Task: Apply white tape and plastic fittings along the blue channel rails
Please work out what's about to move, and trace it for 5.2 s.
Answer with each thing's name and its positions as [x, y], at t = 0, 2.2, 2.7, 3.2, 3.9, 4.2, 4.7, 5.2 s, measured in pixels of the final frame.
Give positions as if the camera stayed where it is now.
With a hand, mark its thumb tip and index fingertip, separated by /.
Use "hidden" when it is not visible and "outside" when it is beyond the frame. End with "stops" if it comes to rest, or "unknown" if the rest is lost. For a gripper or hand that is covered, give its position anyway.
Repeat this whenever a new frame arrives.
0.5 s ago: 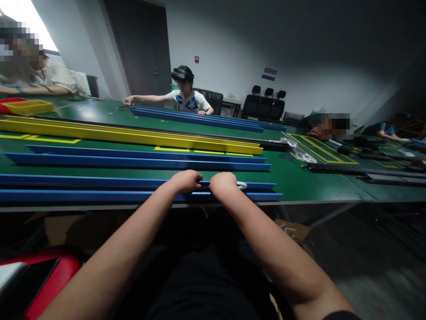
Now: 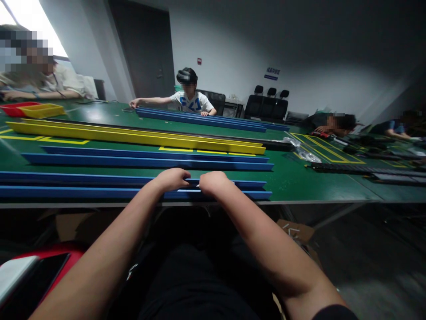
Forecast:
long blue channel rail: [132, 188] [131, 187] [133, 187] [132, 188] [122, 188] [118, 188] stops
white tape roll: hidden [248, 186] [249, 186] [247, 186] [239, 185] [247, 185] [261, 185] [262, 187]
left hand: [188, 184]/[186, 184] [201, 186]/[197, 184] [215, 186]/[211, 184] [210, 186]/[206, 184] [204, 187]/[199, 186] stops
right hand: [202, 188]/[203, 186] [221, 188]/[223, 184] [221, 186]/[224, 184] [218, 187]/[220, 184] [207, 189]/[211, 184] [215, 185]/[222, 182] [227, 190]/[235, 187] [229, 189]/[236, 187]

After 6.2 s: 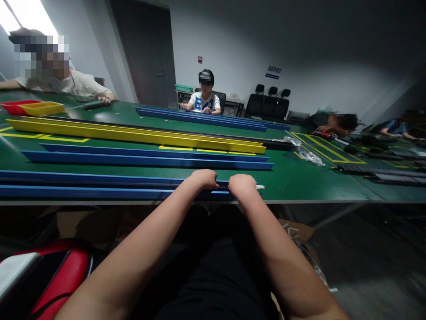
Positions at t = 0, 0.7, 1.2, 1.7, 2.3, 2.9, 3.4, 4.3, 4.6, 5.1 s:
left hand: [219, 187]/[213, 185] [218, 185]/[213, 182] [212, 198]/[200, 183] [212, 197]/[199, 184] [212, 197]/[199, 185] [203, 189]/[196, 180] [188, 184]/[179, 182] [186, 182]/[178, 183] stops
right hand: [233, 184]/[234, 185] [229, 186]/[234, 186] [230, 185]/[234, 186] [230, 185]/[234, 186] [229, 184]/[234, 186] [227, 186]/[236, 185] [214, 194]/[226, 184] stops

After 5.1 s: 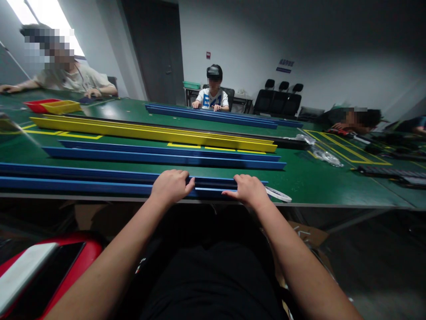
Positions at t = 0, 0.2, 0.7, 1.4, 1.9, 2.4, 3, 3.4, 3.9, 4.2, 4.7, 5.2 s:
long blue channel rail: [132, 183] [131, 183] [134, 182] [123, 184] stops
white tape roll: [278, 195] [278, 195] [278, 195] [278, 195] [278, 195] [278, 195] [263, 188] [263, 184] [262, 181] [264, 178] [261, 177] [260, 178]
left hand: [194, 179]/[186, 181] [194, 179]/[186, 181] [195, 179]/[186, 181] [179, 180]/[173, 180] [183, 179]/[178, 179] [203, 184]/[202, 178] [209, 183]/[211, 180] [216, 184]/[216, 181] [223, 184]/[223, 182] [229, 185]/[227, 183] stops
right hand: [224, 192]/[237, 183] [224, 191]/[237, 182] [224, 191]/[237, 182] [209, 193]/[225, 184] [210, 192]/[225, 182] [221, 186]/[228, 181] [261, 187]/[258, 185] [256, 186]/[258, 187] [255, 185]/[260, 184] [256, 185]/[258, 182] [252, 184]/[251, 178] [251, 183]/[251, 182]

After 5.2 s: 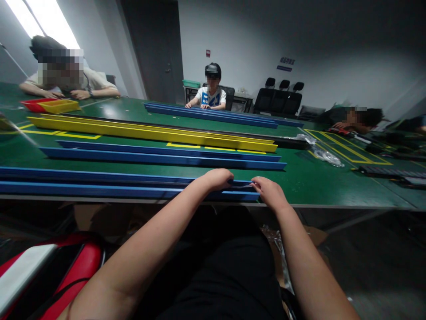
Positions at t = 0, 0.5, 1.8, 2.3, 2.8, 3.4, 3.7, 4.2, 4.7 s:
long blue channel rail: [124, 185] [109, 185] stops
white tape roll: [260, 180] [245, 180] [252, 181] stops
left hand: [230, 186]/[228, 185] [211, 187]/[209, 186] [214, 188]/[210, 185] [226, 188]/[224, 186] [233, 188]/[231, 186] stops
right hand: [251, 184]/[251, 184] [234, 185]/[235, 186] [238, 188]/[242, 186] [238, 188]/[242, 186] [237, 189]/[241, 185] [237, 188]/[236, 185] [236, 188]/[237, 187] [238, 191]/[235, 188] [240, 186]/[240, 180]

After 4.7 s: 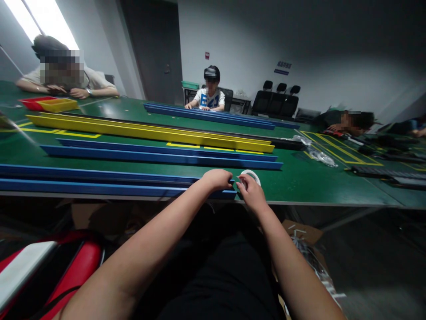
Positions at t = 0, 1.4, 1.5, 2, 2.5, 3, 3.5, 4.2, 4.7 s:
long blue channel rail: [111, 182] [110, 181] [109, 180] [101, 183] [102, 183] [102, 184] [122, 183] [135, 182] [127, 184]
white tape roll: [250, 179] [259, 176] stops
left hand: [233, 187]/[229, 183] [230, 186]/[231, 182] [232, 185]/[231, 179] [225, 183]/[223, 181] [197, 183]/[190, 181] [192, 181]/[188, 183] [223, 183]/[217, 184] [214, 183]/[213, 177] [176, 175]/[169, 179]
right hand: [238, 184]/[238, 178] [220, 181]/[227, 169] [218, 182]/[227, 168] [217, 183]/[225, 171] [219, 180]/[224, 182] [201, 181]/[207, 182] [232, 182]/[236, 185] [226, 181]/[231, 182] [188, 185]/[198, 182]

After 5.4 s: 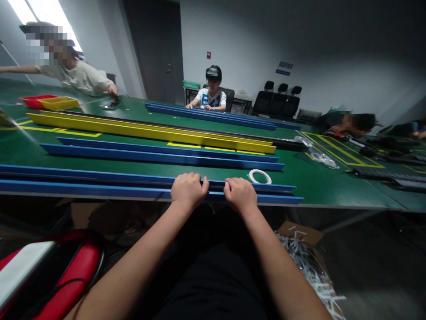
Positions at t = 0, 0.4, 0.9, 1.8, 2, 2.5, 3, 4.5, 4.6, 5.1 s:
long blue channel rail: [148, 187] [162, 188] [165, 188] [176, 189] [184, 190] stops
left hand: [206, 178]/[199, 184] [240, 185]/[228, 185] [215, 194]/[209, 178] [222, 198]/[214, 179] [234, 200]/[223, 185] [241, 201]/[235, 184] [197, 198]/[196, 176] [190, 197]/[187, 177] stops
right hand: [227, 184]/[226, 183] [254, 184]/[251, 183] [231, 187]/[235, 182] [230, 175]/[231, 182] [242, 178]/[242, 186] [251, 179]/[251, 186] [224, 201]/[231, 178] [240, 202]/[240, 181] stops

